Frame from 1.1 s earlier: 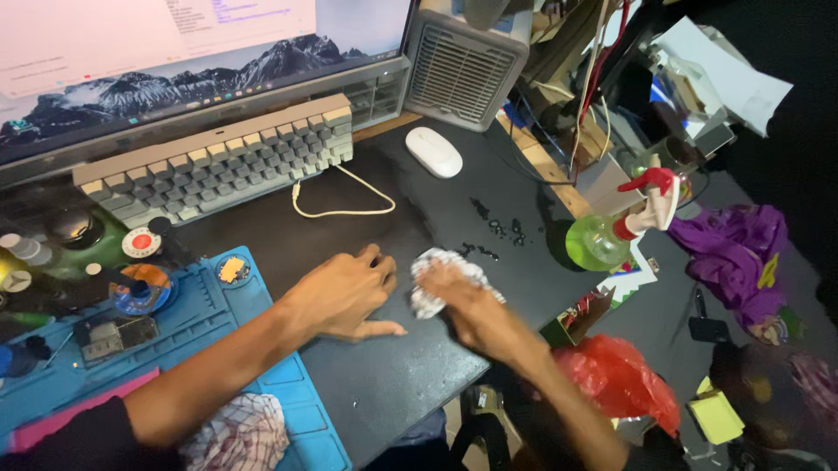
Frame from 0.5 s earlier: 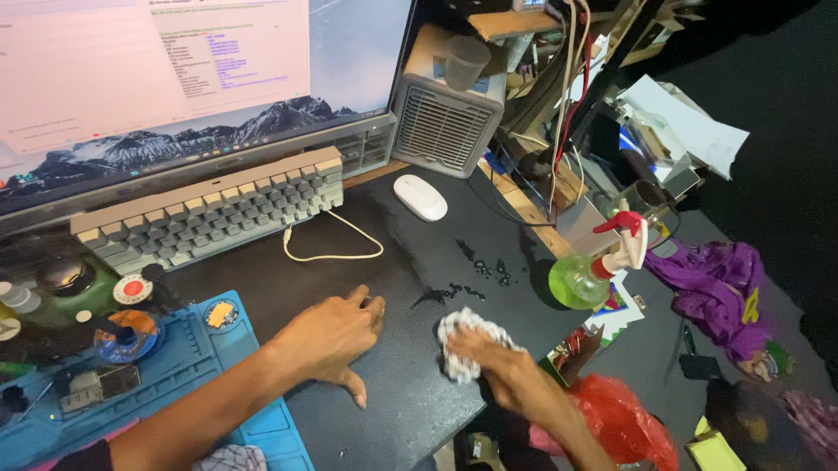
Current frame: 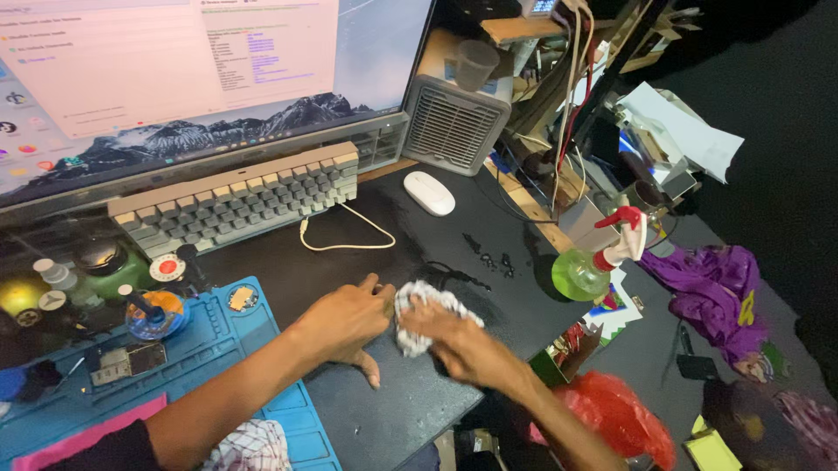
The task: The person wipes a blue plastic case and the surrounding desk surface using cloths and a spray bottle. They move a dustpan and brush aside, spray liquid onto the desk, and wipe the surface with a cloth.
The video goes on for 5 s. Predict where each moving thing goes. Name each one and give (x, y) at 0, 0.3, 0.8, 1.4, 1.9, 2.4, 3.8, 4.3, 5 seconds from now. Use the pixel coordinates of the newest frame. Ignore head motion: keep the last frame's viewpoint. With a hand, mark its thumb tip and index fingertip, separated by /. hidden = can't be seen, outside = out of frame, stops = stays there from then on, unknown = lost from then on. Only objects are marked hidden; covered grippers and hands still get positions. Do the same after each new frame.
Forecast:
white cloth with dark checks: (431, 315) (474, 342) (440, 306) (515, 321) (517, 292) (499, 291) (350, 369) (350, 369) (463, 304)
green spray bottle with red and white trigger: (594, 264) (594, 264) (594, 264) (594, 264) (594, 264) (586, 243) (184, 313) (162, 346) (290, 447)
white computer mouse: (428, 192) (428, 192) (428, 192) (428, 192) (428, 192) (428, 192) hidden (247, 404) (236, 377)
left hand: (368, 389)/(366, 314) (391, 377)/(383, 293) (391, 350)/(381, 299) (406, 348)/(394, 298) (633, 294)/(598, 197) (611, 250)/(610, 200) (120, 326)/(151, 239) (106, 355)/(135, 265) (298, 443)/(297, 373)
right hand: (436, 343)/(400, 319) (469, 377)/(446, 341) (436, 328)/(410, 300) (513, 351)/(486, 311) (484, 340)/(474, 299) (478, 332)/(465, 311) (259, 362)/(266, 337) (220, 392)/(238, 357) (450, 342)/(449, 292)

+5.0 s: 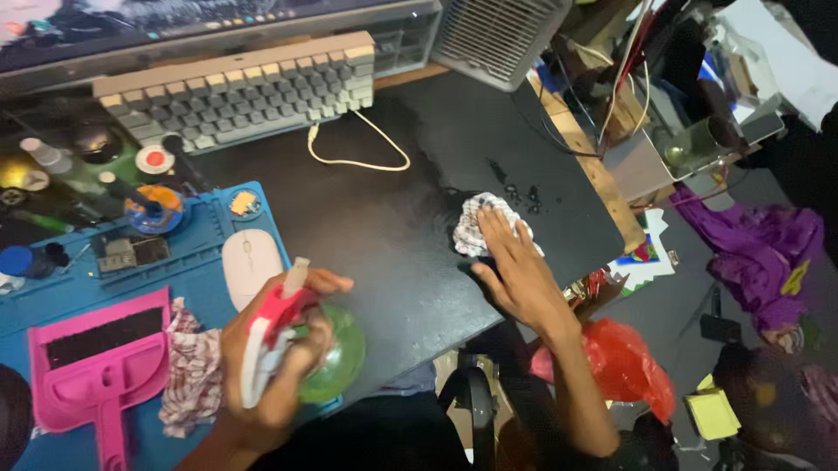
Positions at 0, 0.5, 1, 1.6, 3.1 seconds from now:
white cloth with dark checks: (492, 225) (530, 237) (525, 242) (419, 221) (402, 338)
green spray bottle with red and white trigger: (304, 340) (355, 327) (332, 337) (300, 337) (305, 341)
left hand: (308, 337)/(311, 273) (368, 306)/(390, 270) (372, 307)/(373, 293) (304, 327)/(334, 285) (310, 331)/(338, 280)
right hand: (471, 267)/(477, 216) (497, 270)/(483, 237) (503, 280)/(486, 245) (413, 257)/(389, 221) (427, 370)/(373, 340)

